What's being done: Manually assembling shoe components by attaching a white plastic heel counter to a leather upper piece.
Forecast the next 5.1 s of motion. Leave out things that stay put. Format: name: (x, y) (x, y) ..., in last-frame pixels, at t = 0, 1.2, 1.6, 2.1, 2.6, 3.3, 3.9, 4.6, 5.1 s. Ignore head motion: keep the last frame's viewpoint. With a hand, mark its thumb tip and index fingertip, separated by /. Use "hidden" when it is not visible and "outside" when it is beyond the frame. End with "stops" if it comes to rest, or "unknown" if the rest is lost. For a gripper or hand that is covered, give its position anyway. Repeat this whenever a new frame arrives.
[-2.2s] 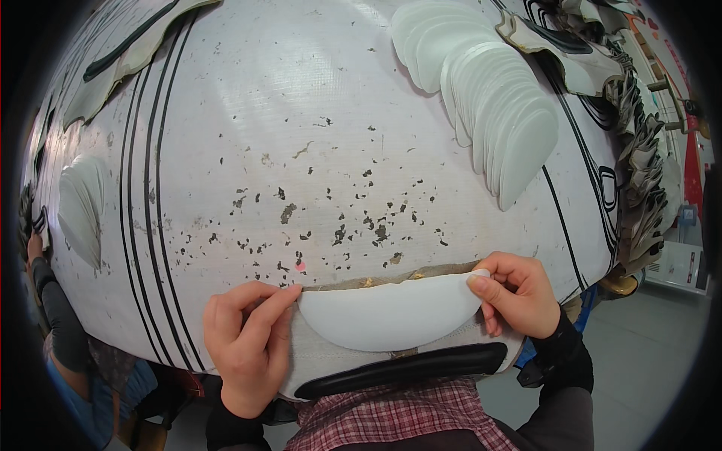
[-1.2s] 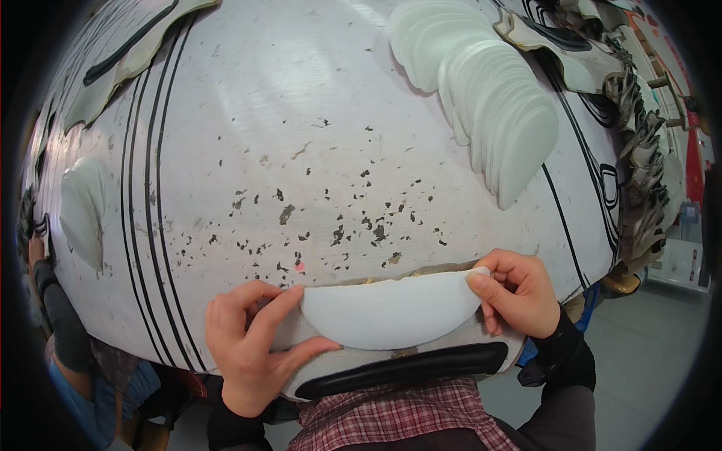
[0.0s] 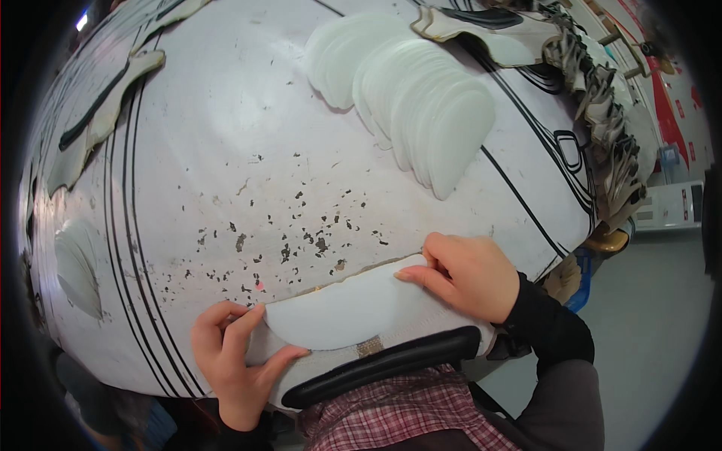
grey leather shoe upper with black collar: (370, 345) (352, 302) (360, 365) outside outside outside outside outside outside
white plastic heel counter: (350, 310) (340, 275) (340, 358) outside outside outside outside outside outside
left hand: (301, 352)/(254, 315) (270, 295)/(236, 276) (294, 378)/(252, 380) outside outside outside outside outside outside
right hand: (407, 275)/(438, 267) (409, 282)/(421, 234) (376, 336)/(369, 305) (377, 430)/(383, 404) (458, 390)/(462, 350) (469, 392)/(466, 383) (457, 400)/(454, 393) (513, 400)/(516, 374) outside

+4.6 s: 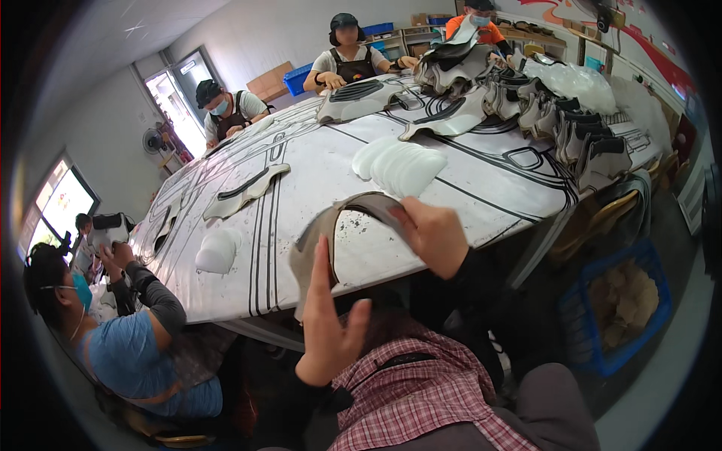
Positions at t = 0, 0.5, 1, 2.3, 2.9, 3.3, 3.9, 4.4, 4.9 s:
grey leather shoe upper with black collar: (341, 210) (370, 287) (345, 251) (391, 373) (389, 378) (390, 369) (360, 278) (358, 340) (346, 303)
white plastic heel counter: (361, 207) (371, 273) (348, 264) hidden (352, 347) (362, 339) hidden hidden hidden
left hand: (352, 288)/(322, 245) (406, 335)/(377, 225) (381, 261)/(336, 217) (351, 279)/(361, 256) (352, 283)/(357, 261) (332, 290)/(343, 270) (396, 336)/(357, 289) (389, 336)/(362, 301) (366, 311)/(335, 267)
right hand: (391, 214)/(406, 218) (389, 243)/(405, 234) (358, 281)/(359, 250) (338, 337)/(365, 339) (363, 323)/(376, 340) (380, 299)/(380, 327) (350, 310)/(372, 312) (342, 324)/(378, 316) (349, 309)/(364, 297)

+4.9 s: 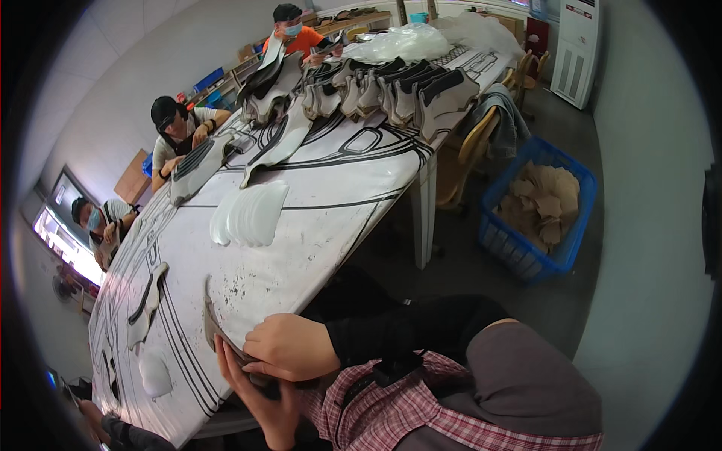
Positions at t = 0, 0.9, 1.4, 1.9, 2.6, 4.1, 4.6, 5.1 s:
grey leather shoe upper with black collar: (250, 372) (175, 347) (201, 368) (175, 343) (139, 345) (261, 357) (274, 364) (245, 298)
white plastic heel counter: hidden (203, 348) (230, 383) (198, 359) (155, 353) (294, 353) (291, 359) (264, 316)
left hand: (274, 369)/(222, 346) (247, 402)/(218, 375) (219, 396)/(218, 373) (211, 372)/(163, 360) (226, 293)/(191, 279) (252, 390)/(226, 386) (245, 361)/(226, 351) (270, 371)/(250, 348)
right hand: (254, 377)/(263, 359) (254, 358)/(219, 349) (267, 397)/(229, 375) (386, 189)/(395, 157) (389, 128)/(415, 111) (294, 329)/(277, 313) (272, 333)/(267, 323) (274, 287)/(268, 288)

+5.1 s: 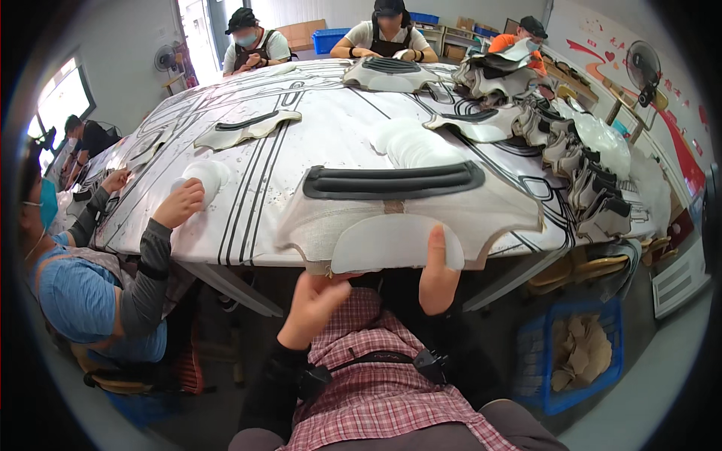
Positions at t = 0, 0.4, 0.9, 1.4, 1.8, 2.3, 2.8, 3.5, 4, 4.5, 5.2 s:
grey leather shoe upper with black collar: (395, 214) (361, 247) (371, 242) (366, 245) (373, 240) (377, 244) (383, 247) (374, 254) (361, 290) (395, 271) (367, 295)
white plastic heel counter: (395, 242) (360, 266) (371, 277) (364, 268) (375, 271) (379, 274) (387, 277) (369, 280) (327, 312) (376, 303) (363, 333)
left hand: (347, 287)/(345, 252) (343, 258)/(342, 245) (328, 276)/(332, 258) (335, 277)/(328, 257) (302, 268)/(326, 257) (331, 282)/(330, 258) (344, 291)/(342, 269) (327, 280)/(324, 264) (299, 279)/(288, 263) (342, 305)/(341, 278) (354, 316)/(351, 297)
right hand: (433, 232)/(420, 226) (382, 264)/(405, 248) (408, 278)/(408, 255) (393, 282)/(397, 262) (421, 272)/(407, 263) (439, 275)/(412, 269) (403, 285)/(401, 269) (385, 305)/(386, 280) (391, 309)/(379, 291) (411, 301)/(403, 282) (403, 311)/(397, 292)

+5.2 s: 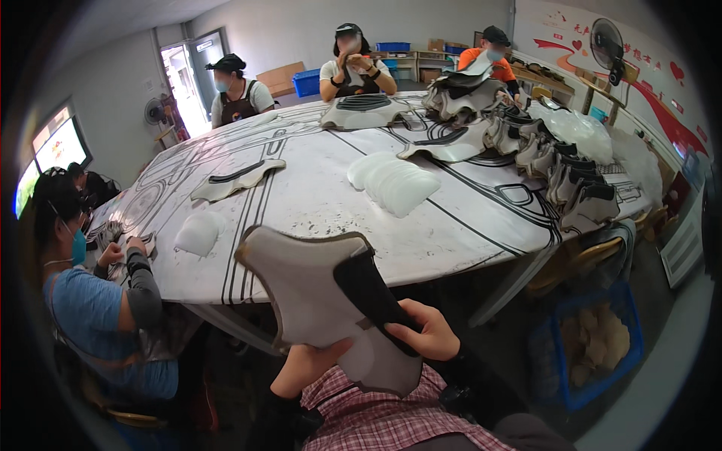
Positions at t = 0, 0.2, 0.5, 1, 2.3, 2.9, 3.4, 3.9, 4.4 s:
grey leather shoe upper with black collar: (344, 316) (332, 314) (303, 251) (376, 202) (442, 140) stops
white plastic heel counter: (345, 350) (334, 348) (295, 279) (391, 219) (453, 149) stops
grey leather shoe upper with black collar: (237, 182) (237, 182) (237, 182) (237, 182) (237, 182) (237, 182) (237, 182) (239, 180) (268, 192)
white plastic heel counter: (416, 192) (416, 192) (416, 192) (416, 192) (416, 192) (413, 192) (416, 182) (423, 158) (412, 161)
left hand: (345, 340)/(341, 324) (321, 336)/(324, 324) (284, 283)/(293, 271) (374, 262)/(375, 241) (331, 215)/(337, 206) (322, 205)/(327, 196) (286, 190)/(282, 184) (263, 165)/(262, 172) (257, 208)/(267, 207)
right hand: (387, 330)/(381, 313) (395, 323)/(383, 310) (386, 335)/(374, 312) (421, 231)/(402, 236) (453, 149)/(452, 155) (429, 204)/(436, 178) (444, 176)/(449, 170) (453, 174)/(450, 167) (432, 188)/(437, 164)

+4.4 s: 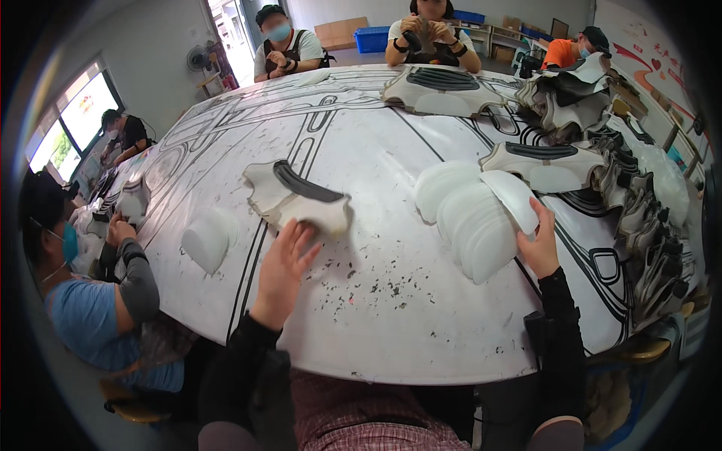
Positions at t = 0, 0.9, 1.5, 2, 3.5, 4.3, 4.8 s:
grey leather shoe upper with black collar: (298, 198) (351, 338) (399, 346) (401, 358) (395, 365) (399, 369) (400, 368)
white plastic heel counter: (512, 200) (542, 324) (429, 344) (427, 295) (407, 336) (404, 330) (406, 330)
left hand: (278, 229)/(295, 220) (252, 341)/(273, 309) (312, 328)/(338, 299) (339, 319)/(341, 306) (335, 331)/(348, 309) (330, 337)/(351, 320) (327, 336)/(351, 321)
right hand: (519, 230)/(533, 199) (592, 280)/(570, 306) (519, 295)/(501, 303) (494, 319)/(490, 330) (472, 334)/(473, 347) stops

